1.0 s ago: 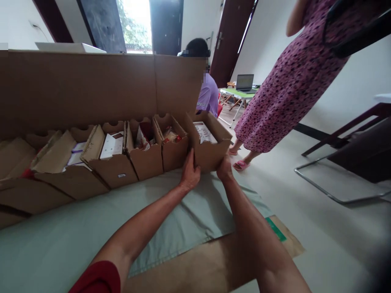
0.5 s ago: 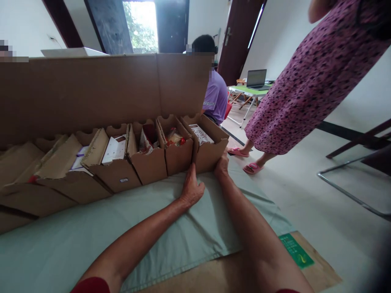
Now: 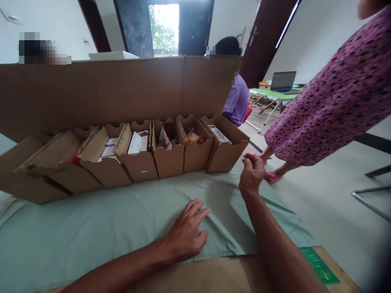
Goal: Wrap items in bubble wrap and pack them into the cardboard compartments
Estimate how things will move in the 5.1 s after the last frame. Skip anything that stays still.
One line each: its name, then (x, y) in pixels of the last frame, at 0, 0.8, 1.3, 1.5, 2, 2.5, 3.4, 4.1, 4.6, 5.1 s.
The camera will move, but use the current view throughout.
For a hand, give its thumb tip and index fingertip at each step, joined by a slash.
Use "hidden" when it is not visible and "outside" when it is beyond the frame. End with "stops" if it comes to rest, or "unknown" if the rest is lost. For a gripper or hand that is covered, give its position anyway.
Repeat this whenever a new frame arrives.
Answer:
clear bubble wrap sheet: hidden outside outside outside (80, 248) (148, 219) (147, 216) (156, 219) (150, 223) (152, 225)
left hand: (203, 232)/(211, 210) (112, 263)/(122, 246) outside outside (87, 250)/(96, 244) (103, 245)/(109, 231) (116, 244)/(122, 239) (120, 209)/(128, 196) (137, 215)/(141, 197) (135, 213)/(133, 193)

